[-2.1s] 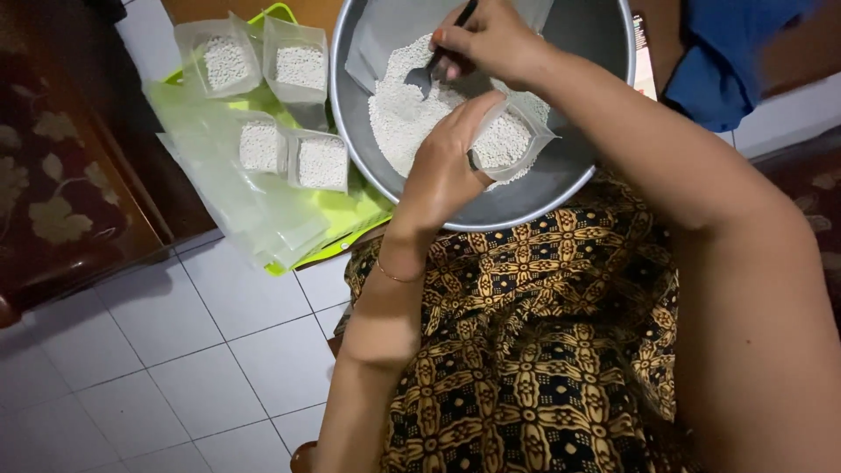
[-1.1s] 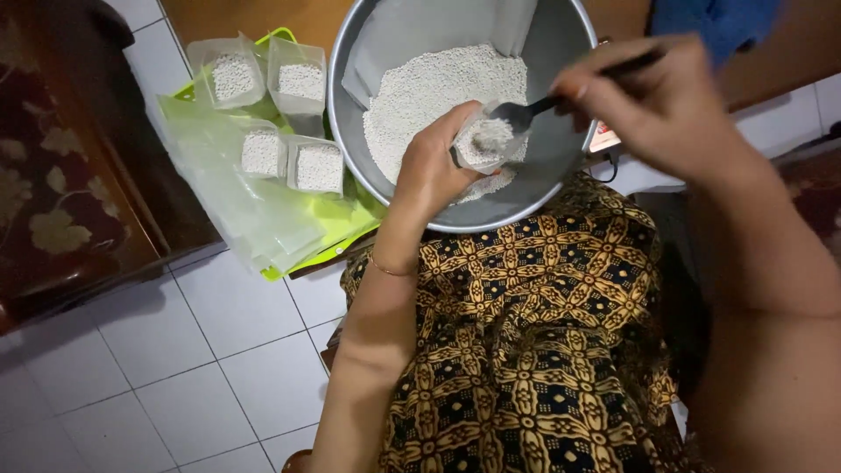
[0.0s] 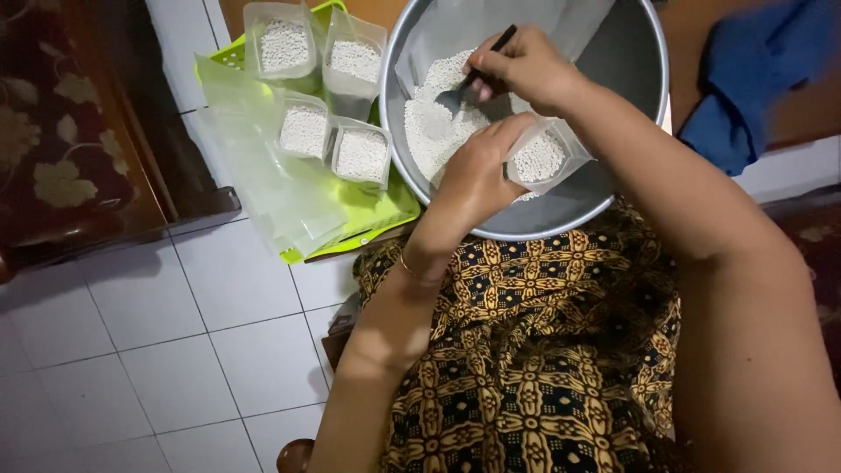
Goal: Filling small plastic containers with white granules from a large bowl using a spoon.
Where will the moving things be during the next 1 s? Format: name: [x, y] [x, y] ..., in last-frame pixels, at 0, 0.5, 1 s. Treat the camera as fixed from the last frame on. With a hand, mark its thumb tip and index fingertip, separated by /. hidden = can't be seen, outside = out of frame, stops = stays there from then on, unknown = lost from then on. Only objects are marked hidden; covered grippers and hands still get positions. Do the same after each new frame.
black plastic spoon: [473, 76] [546, 40] [629, 102]
left hand: [521, 189]/[541, 121] [540, 186]/[540, 112] [545, 181]/[539, 105]
right hand: [470, 59]/[469, 74] outside/[561, 12] [655, 73]/[639, 83]

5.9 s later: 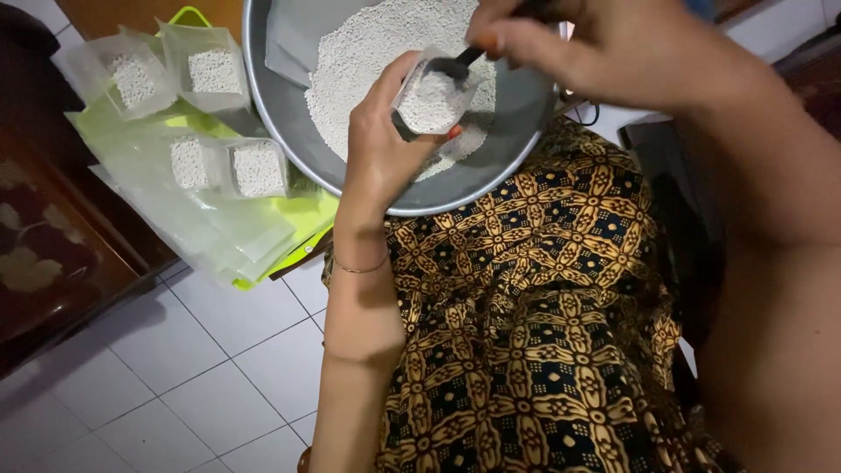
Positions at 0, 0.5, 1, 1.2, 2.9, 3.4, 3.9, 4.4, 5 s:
black plastic spoon: [478, 47] [461, 29] [451, 19] [423, 33] hidden hidden [474, 141] stops
small translucent plastic pouch: [434, 97] [438, 98] [437, 94] [436, 94] [446, 98] [450, 94] [439, 99] [405, 100] [292, 157]
left hand: [461, 127]/[423, 53] [461, 129]/[414, 49] [461, 130]/[424, 52] [464, 129]/[424, 52] [465, 136]/[428, 57] [448, 130]/[421, 61] [414, 133]/[403, 105] [376, 108]/[382, 105] [318, 125]/[317, 120]

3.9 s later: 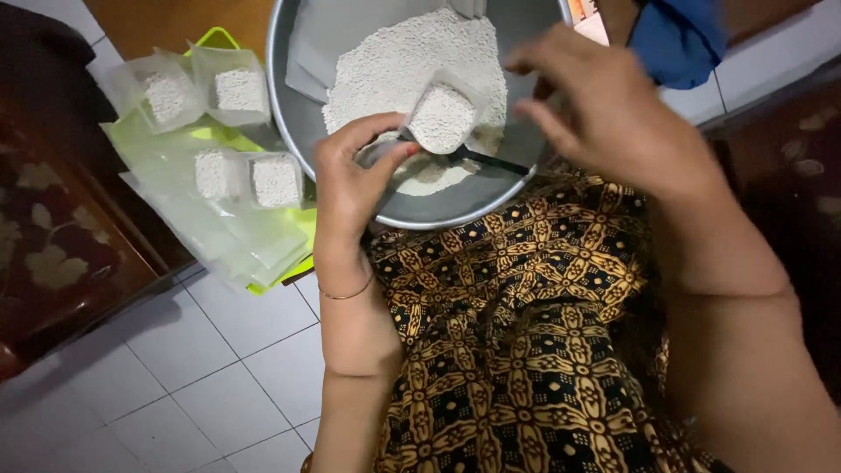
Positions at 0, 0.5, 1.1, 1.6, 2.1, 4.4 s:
small translucent plastic pouch: [443, 116] [408, 117] [285, 178] [259, 287] [202, 338] [202, 338]
left hand: [420, 145]/[410, 120] [384, 122]/[390, 120] [330, 137]/[329, 132] [235, 192]/[250, 192] [230, 157]/[228, 143] [324, 117]/[271, 111]
right hand: [527, 102]/[514, 80] [458, 109]/[460, 109] [432, 113]/[432, 122] [356, 190]/[347, 202] [336, 179]/[343, 185] [500, 66]/[515, 68]

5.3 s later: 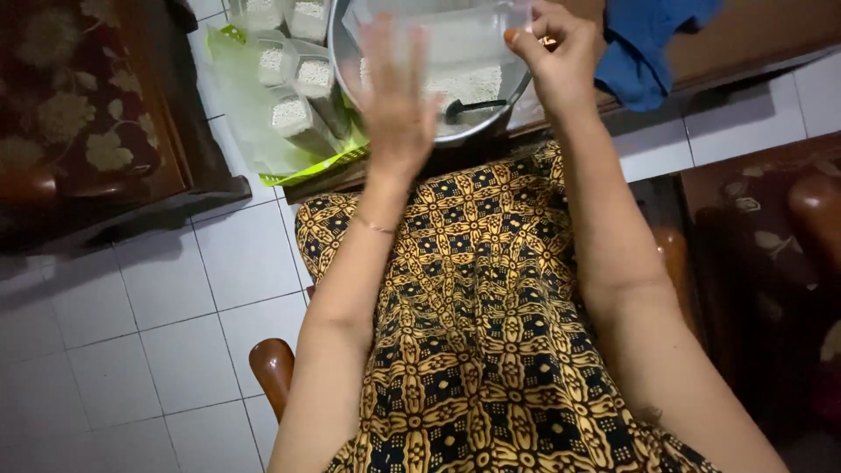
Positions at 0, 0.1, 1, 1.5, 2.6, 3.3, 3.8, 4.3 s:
black plastic spoon: [476, 105] [476, 105] [453, 125] [463, 34] outside [434, 85] outside hidden
small translucent plastic pouch: [467, 39] [459, 42] [338, 48] [371, 53] [391, 65] stops
left hand: [436, 81]/[418, 26] [452, 79]/[470, 32] [381, 76]/[314, 31] [402, 89]/[333, 17] [415, 104]/[353, 21] [415, 99]/[352, 19] [419, 104]/[355, 25] [425, 101]/[355, 23]
right hand: [511, 34]/[526, 52] [500, 38]/[509, 52] [483, 143]/[483, 140] [510, 66]/[494, 62] [469, 9]/[453, 1] [461, 97]/[447, 100] [505, 22]/[486, 8] unknown

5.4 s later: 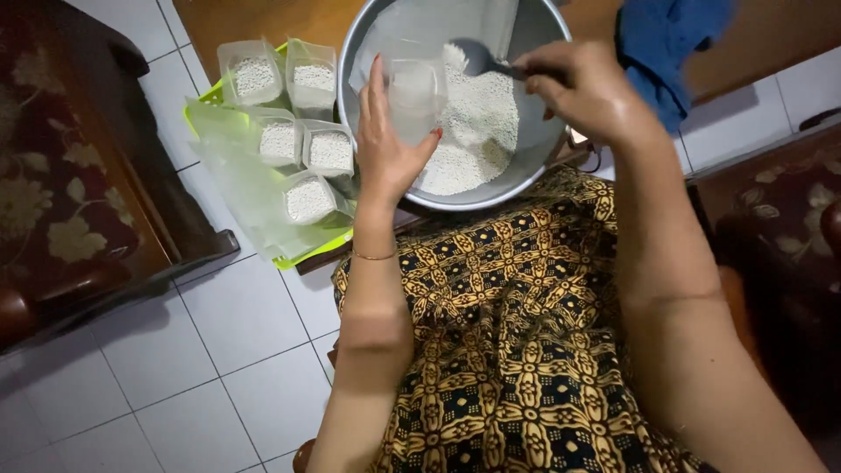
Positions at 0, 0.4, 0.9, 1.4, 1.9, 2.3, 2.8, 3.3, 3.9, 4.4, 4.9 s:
black plastic spoon: [507, 68] [478, 49] [438, 93] [433, 111] [433, 114] [435, 116] [435, 118] [435, 116] [476, 67] [480, 61] [470, 68]
right hand: [528, 85]/[512, 72] [517, 61]/[496, 40] [469, 118]/[455, 109] [469, 128]/[453, 120] [453, 125]/[445, 119] [455, 123]/[449, 123] [457, 123]/[453, 124] [471, 128]/[456, 119] [498, 77]/[485, 74] [522, 59]/[505, 49] [510, 87]/[496, 82]

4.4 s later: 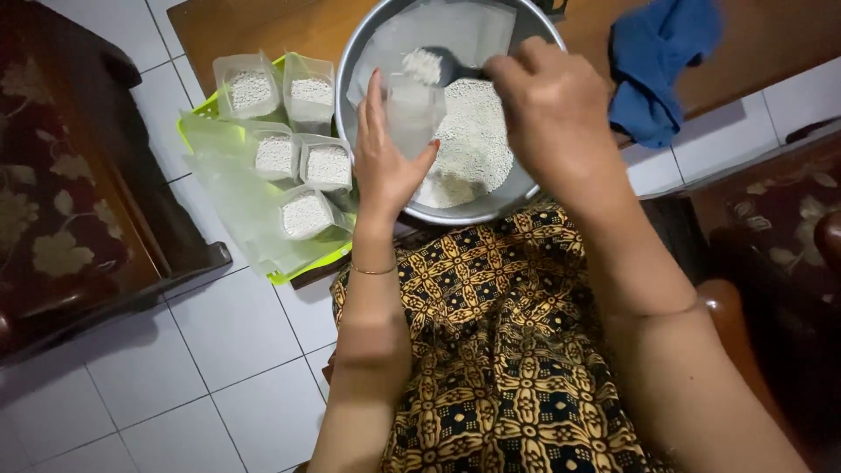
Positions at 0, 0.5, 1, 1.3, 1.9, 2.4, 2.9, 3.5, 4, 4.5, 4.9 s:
black plastic spoon: [473, 72] [463, 79] [465, 108] [496, 70] [487, 48] [504, 76] [494, 112] [465, 142] [501, 117] [508, 77] [501, 52]
right hand: [515, 71]/[497, 61] [504, 98]/[489, 93] [480, 113]/[468, 110] [522, 79]/[507, 68] [524, 52]/[508, 50] [537, 102]/[528, 97] [526, 135]/[515, 133] [496, 152]/[472, 150] [528, 131]/[506, 119] [547, 85]/[523, 70] [535, 63]/[513, 49]

